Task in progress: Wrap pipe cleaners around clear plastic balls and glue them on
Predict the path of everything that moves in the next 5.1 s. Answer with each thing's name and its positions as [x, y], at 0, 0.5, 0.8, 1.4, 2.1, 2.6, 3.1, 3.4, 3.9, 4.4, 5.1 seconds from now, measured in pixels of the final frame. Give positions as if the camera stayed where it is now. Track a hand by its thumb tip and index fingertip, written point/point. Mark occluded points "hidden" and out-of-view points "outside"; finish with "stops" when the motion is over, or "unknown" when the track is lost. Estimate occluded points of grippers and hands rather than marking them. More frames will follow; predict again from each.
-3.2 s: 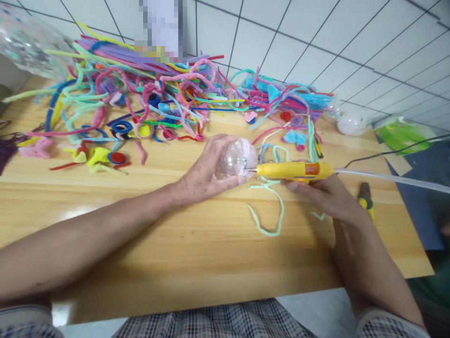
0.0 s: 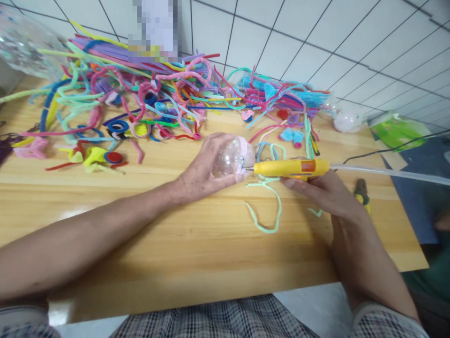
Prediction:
yellow hot glue gun: [295, 168] [296, 168] [297, 167] [297, 167] [303, 164] [298, 166] [296, 168] [296, 168] [297, 167] [294, 167] [359, 147]
right hand: [275, 185]/[277, 182] [279, 182]/[279, 182] [277, 183]/[279, 181] [277, 182]/[278, 180] [281, 179]/[281, 177] [276, 183]/[280, 177] [275, 185]/[283, 181] [275, 184]/[282, 182] [277, 182]/[281, 181] [277, 185]/[276, 181] [344, 150]/[342, 152]

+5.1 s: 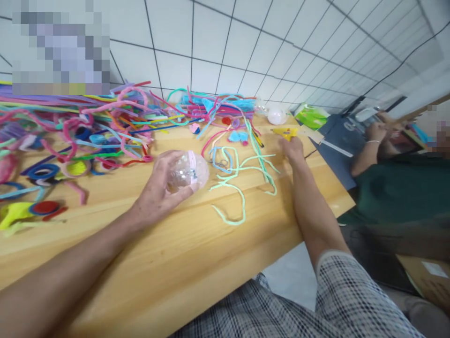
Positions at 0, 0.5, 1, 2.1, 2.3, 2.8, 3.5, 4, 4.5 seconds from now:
yellow and black utility knife: [258, 138] [258, 138] [258, 138] [258, 138] [258, 138] [258, 138] [257, 134] [246, 134] [207, 175]
left hand: [192, 186]/[183, 154] [196, 188]/[186, 155] [196, 189]/[184, 155] [200, 196]/[185, 155] [196, 198]/[184, 154] unknown
right hand: [279, 139]/[279, 140] [261, 166]/[267, 163] unknown

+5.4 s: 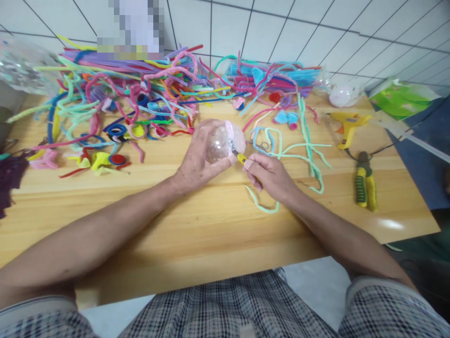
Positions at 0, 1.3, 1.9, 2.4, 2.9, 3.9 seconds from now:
yellow and black utility knife: [244, 161] [252, 170] [251, 171] [250, 172] [253, 174] [320, 122]
left hand: [235, 163]/[225, 124] [236, 176]/[227, 124] [235, 170]/[226, 124] [233, 168]/[226, 125] [234, 167]/[230, 127] [227, 161]/[221, 124]
right hand: [241, 163]/[245, 173] [242, 165]/[246, 175] [241, 165]/[244, 175] [240, 167]/[244, 177] [241, 168]/[245, 178] [316, 126]/[311, 125]

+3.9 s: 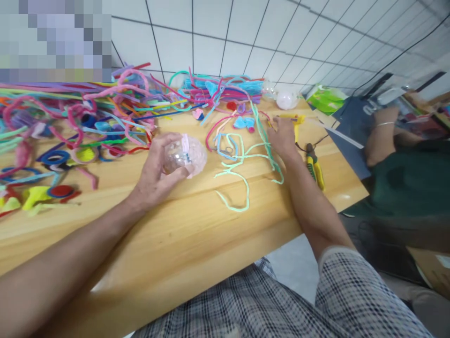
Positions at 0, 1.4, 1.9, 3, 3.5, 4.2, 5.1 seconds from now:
mint green pipe cleaner: [247, 191] [241, 207] [225, 170] [256, 106] [254, 140] [207, 137] [204, 139]
left hand: [192, 171]/[180, 136] [190, 180]/[179, 138] [191, 170]/[184, 138] [194, 168]/[186, 140] stops
right hand: [270, 128]/[266, 127] [225, 189]/[229, 187] [220, 182]/[223, 189] [257, 32]/[265, 37] [245, 118]/[265, 116] [178, 158]/[198, 156] [178, 156]/[195, 155]

